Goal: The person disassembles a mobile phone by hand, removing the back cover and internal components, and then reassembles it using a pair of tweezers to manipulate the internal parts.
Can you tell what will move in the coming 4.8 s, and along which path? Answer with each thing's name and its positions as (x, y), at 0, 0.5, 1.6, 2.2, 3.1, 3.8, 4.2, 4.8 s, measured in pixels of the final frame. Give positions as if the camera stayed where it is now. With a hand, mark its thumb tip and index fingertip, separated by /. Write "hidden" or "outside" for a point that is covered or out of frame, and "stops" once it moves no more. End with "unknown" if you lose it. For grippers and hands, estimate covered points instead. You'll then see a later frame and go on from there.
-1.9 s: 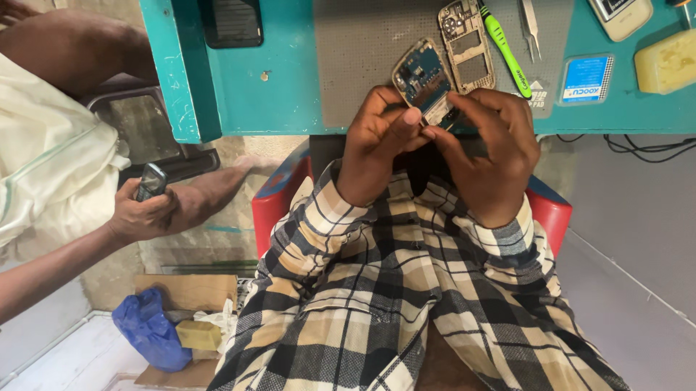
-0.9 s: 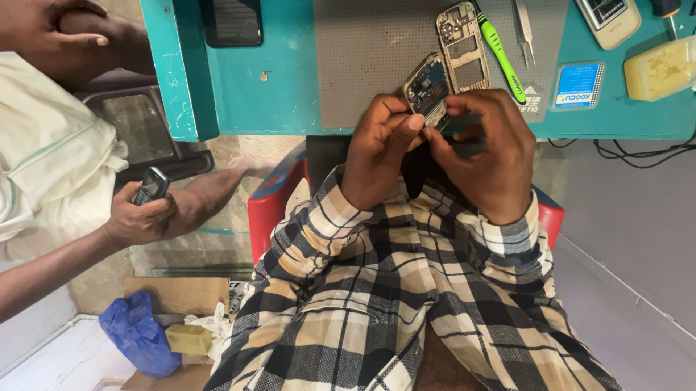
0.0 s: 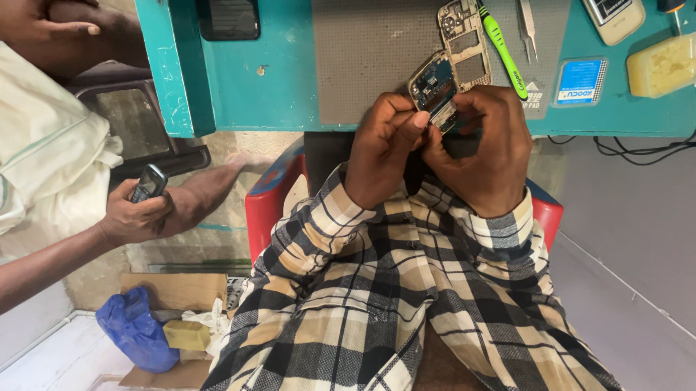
phone body with blue circuit board: (435, 92) (436, 93) (429, 101) (432, 123) (419, 113) (418, 102) stops
left hand: (420, 118)/(421, 113) (420, 119)/(419, 113) (421, 135)/(416, 115) (425, 148)/(410, 137) (412, 138)/(405, 109) (414, 124)/(409, 88) (415, 118)/(413, 81) (415, 124)/(413, 82)
right hand: (431, 125)/(466, 101) (435, 125)/(466, 101) (431, 132)/(460, 116) (453, 134)/(468, 115) (453, 140)/(462, 118) (454, 148)/(464, 113) (467, 145)/(469, 111) (448, 140)/(451, 128)

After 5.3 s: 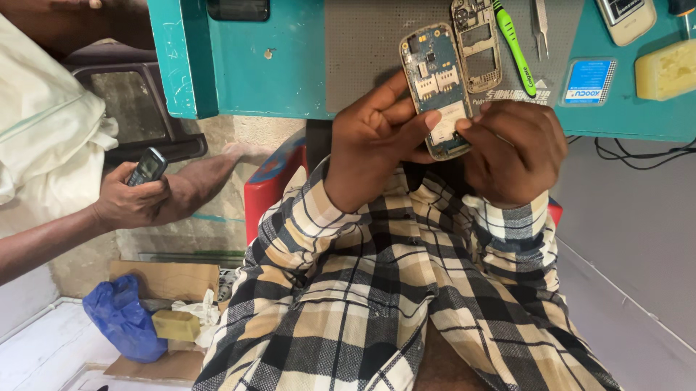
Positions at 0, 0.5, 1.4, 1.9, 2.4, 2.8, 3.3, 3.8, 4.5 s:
phone body with blue circuit board: (438, 91) (440, 80) (453, 92) (468, 113) (468, 114) (478, 107) (473, 108) (474, 109) (444, 87)
left hand: (433, 116)/(425, 65) (427, 109)/(427, 75) (435, 138)/(439, 76) (437, 148)/(451, 87) (439, 144)/(450, 88) (445, 139)/(450, 90) (439, 141)/(455, 88) (436, 139)/(456, 86) (433, 110)/(438, 72)
right hand: (461, 120)/(463, 124) (448, 128)/(449, 128) (490, 136)/(506, 97) (464, 131)/(473, 102) (461, 135)/(471, 101) (460, 132)/(471, 111) (460, 134)/(469, 105) (458, 130)/(471, 99) (474, 101)/(460, 71)

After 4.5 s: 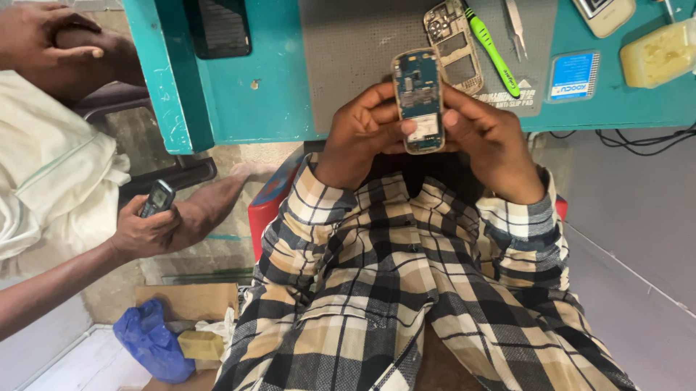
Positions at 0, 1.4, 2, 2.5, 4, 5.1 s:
phone body with blue circuit board: (419, 101) (403, 75) (415, 77) (425, 80) (422, 77) (451, 104)
beige phone back housing: (455, 48) (459, 52) (457, 80) (455, 80) (435, 70) (454, 106)
left hand: (410, 125)/(413, 87) (391, 84)/(395, 64) (405, 88)/(409, 63) (413, 89)/(416, 67) (418, 104)/(424, 75) (427, 139)/(432, 100)
right hand: (448, 113)/(433, 84) (447, 85)/(473, 41) (437, 92)/(448, 62) (466, 93)/(469, 81) (408, 101)/(415, 76) (435, 121)/(471, 79)

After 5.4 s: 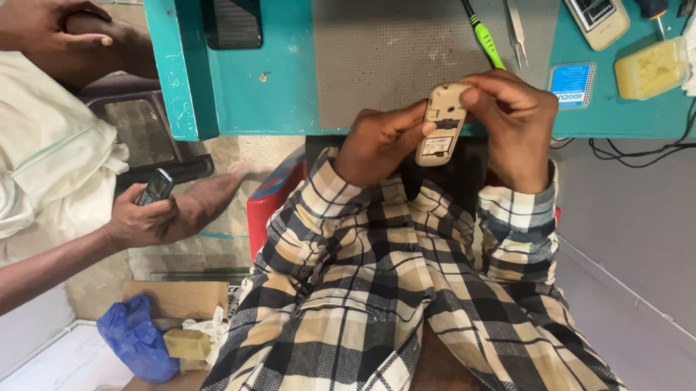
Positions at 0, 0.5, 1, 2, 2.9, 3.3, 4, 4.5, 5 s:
phone body with blue circuit board: (443, 125) (451, 112) (451, 110) (459, 120) (451, 127) (451, 138) (449, 136) (449, 137) (441, 132)
beige phone back housing: (443, 125) (451, 112) (451, 110) (459, 120) (452, 126) (451, 136) (449, 134) (449, 135) (441, 130)
left hand: (432, 129)/(441, 96) (427, 149)/(439, 115) (421, 148)/(433, 110) (425, 157)/(430, 120) (440, 136)/(447, 115) (437, 147)/(448, 125) (451, 182)/(452, 156) (434, 182)/(436, 158) (419, 172)/(422, 152)
right hand: (465, 91)/(463, 81) (486, 75)/(483, 68) (461, 122)/(464, 106) (460, 141)/(466, 132) (490, 129)/(486, 106) (451, 150)/(476, 132) (446, 164)/(473, 154) (435, 170)/(468, 153) (425, 163)/(455, 143)

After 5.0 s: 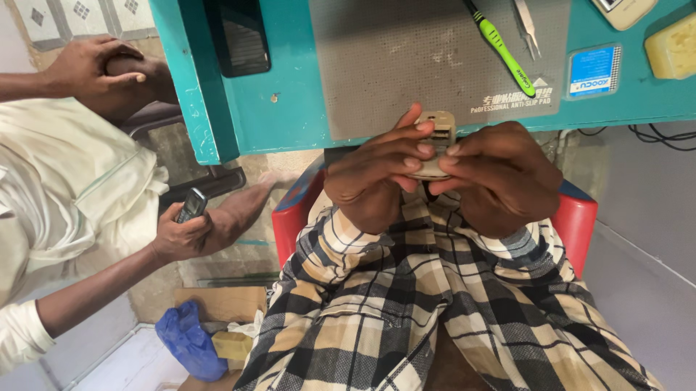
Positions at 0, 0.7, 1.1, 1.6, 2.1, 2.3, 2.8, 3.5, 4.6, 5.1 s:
phone body with blue circuit board: (435, 147) (439, 144) (437, 149) (431, 139) (442, 152) (445, 153) (432, 162) (411, 152) (419, 167) (417, 164)
beige phone back housing: (435, 144) (439, 142) (437, 147) (431, 138) (442, 152) (445, 153) (432, 162) (411, 152) (417, 175) (413, 172)
left hand: (415, 188)/(417, 168) (432, 192)/(431, 166) (438, 203)/(439, 179) (442, 189)/(441, 180) (431, 175)/(427, 145) (432, 168)/(426, 149) (421, 175)/(415, 161) (397, 160)/(394, 132) (422, 187)/(411, 167) (414, 185)/(403, 163)
right hand: (423, 177)/(450, 157) (433, 176)/(461, 151) (431, 183)/(464, 160) (443, 174)/(463, 173) (476, 186)/(500, 172) (506, 170)/(510, 153) (452, 177)/(481, 163) (448, 195)/(460, 184) (444, 174)/(462, 150) (452, 161)/(469, 153)

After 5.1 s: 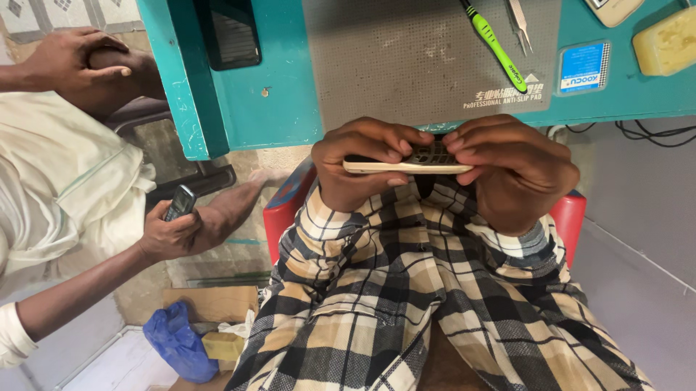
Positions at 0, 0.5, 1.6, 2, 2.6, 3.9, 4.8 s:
phone body with blue circuit board: (411, 161) (409, 152) (431, 148) (431, 158) (431, 135) (423, 66) (406, 69)
beige phone back housing: (408, 168) (407, 158) (430, 155) (431, 164) (431, 141) (423, 66) (406, 69)
left hand: (409, 182)/(397, 160) (380, 164)/(382, 144) (398, 146)/(409, 134) (427, 178)/(430, 141) (429, 150)/(434, 131) (387, 97)/(382, 45) (403, 93)/(418, 44)
right hand: (446, 158)/(464, 150) (440, 171)/(458, 142) (438, 167)/(461, 144) (431, 169)/(450, 141) (434, 133)/(448, 122) (478, 68)/(476, 44) (414, 117)/(433, 87)

